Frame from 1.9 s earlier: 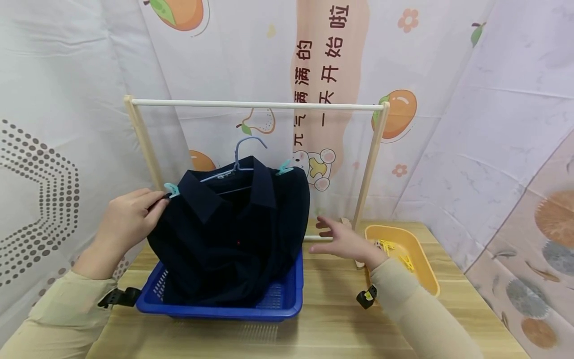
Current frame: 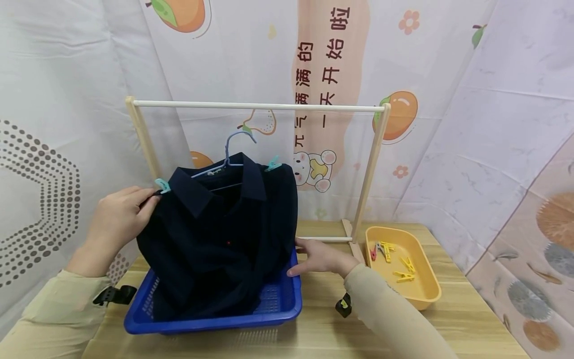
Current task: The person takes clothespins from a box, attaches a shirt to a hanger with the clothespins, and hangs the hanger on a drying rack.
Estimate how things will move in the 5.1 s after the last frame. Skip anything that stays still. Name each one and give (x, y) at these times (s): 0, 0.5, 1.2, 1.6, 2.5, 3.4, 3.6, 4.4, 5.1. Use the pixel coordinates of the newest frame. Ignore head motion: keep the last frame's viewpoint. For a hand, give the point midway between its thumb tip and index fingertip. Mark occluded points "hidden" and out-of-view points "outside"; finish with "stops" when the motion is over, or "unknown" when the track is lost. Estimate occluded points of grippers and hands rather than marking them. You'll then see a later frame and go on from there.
navy shirt clipped to a blue hanger: (221, 231) (218, 232) (211, 229) (201, 227) stops
left hand: (151, 195) (147, 194) (133, 192) (118, 192) (117, 191) (120, 192) stops
right hand: (284, 256) (283, 257) (285, 255) (284, 255) (292, 247) (285, 221) (280, 217) (241, 231) (217, 261)

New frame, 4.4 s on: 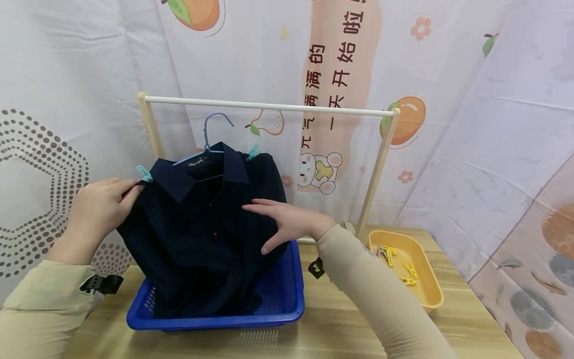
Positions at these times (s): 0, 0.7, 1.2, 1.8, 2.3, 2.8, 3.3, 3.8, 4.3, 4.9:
right hand: (249, 230) (224, 259) (213, 277) (217, 296) (222, 301) unknown

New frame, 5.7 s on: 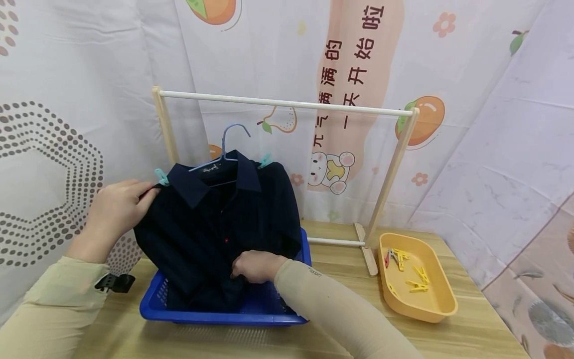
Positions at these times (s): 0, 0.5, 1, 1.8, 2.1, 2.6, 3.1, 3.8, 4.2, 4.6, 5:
navy shirt clipped to a blue hanger: (219, 230) (218, 229) (219, 228) (221, 225) (222, 224) (226, 223) (232, 222) (245, 221) (256, 220) (266, 220) (276, 219)
left hand: (149, 189) (147, 189) (148, 188) (149, 187) (149, 186) (152, 186) (160, 184) (175, 182) (186, 182) (198, 182) (209, 182)
right hand: (234, 283) (233, 278) (234, 271) (234, 260) (236, 256) (243, 250) (256, 244) (275, 236) (290, 232) (304, 228) (316, 226)

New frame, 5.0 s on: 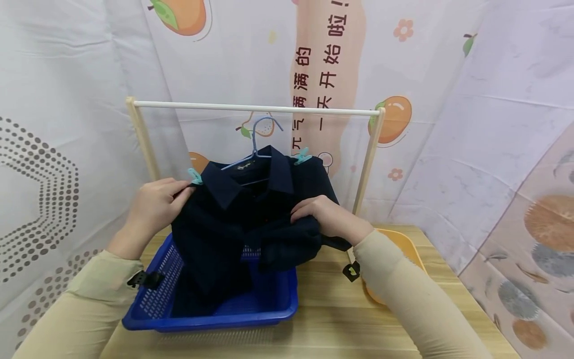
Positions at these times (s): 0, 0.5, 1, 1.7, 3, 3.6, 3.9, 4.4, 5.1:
navy shirt clipped to a blue hanger: (255, 219) (265, 218) (277, 215) (295, 211) (298, 212) (288, 216) (286, 219) (287, 224) (286, 227)
left hand: (187, 187) (200, 187) (211, 184) (234, 179) (240, 181) (231, 185) stops
right hand: (294, 224) (308, 220) (324, 214) (349, 205) (354, 204) (331, 214) (325, 228) (326, 246) (330, 269)

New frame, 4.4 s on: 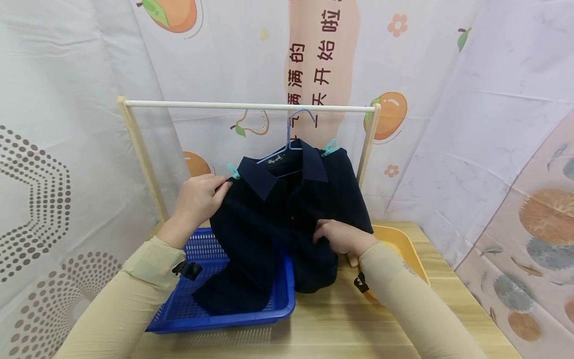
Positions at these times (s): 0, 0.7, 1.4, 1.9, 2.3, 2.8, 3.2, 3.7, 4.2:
navy shirt clipped to a blue hanger: (283, 222) (282, 226) (282, 226) (282, 226) (281, 226) (280, 224) (278, 223) (274, 224) (271, 224)
left hand: (226, 184) (224, 187) (223, 188) (223, 186) (225, 183) (224, 180) (220, 179) (214, 180) (209, 181)
right hand: (322, 244) (326, 267) (330, 267) (330, 250) (335, 235) (341, 223) (345, 218) (345, 212) (331, 208)

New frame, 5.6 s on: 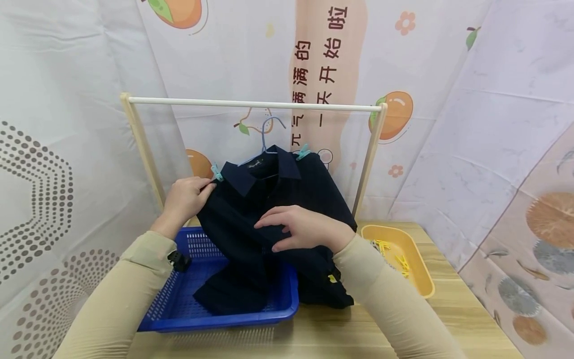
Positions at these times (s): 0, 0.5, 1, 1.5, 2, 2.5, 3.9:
right hand: (261, 241) (238, 256) (227, 267) (220, 271) (215, 282) (221, 294) (234, 294)

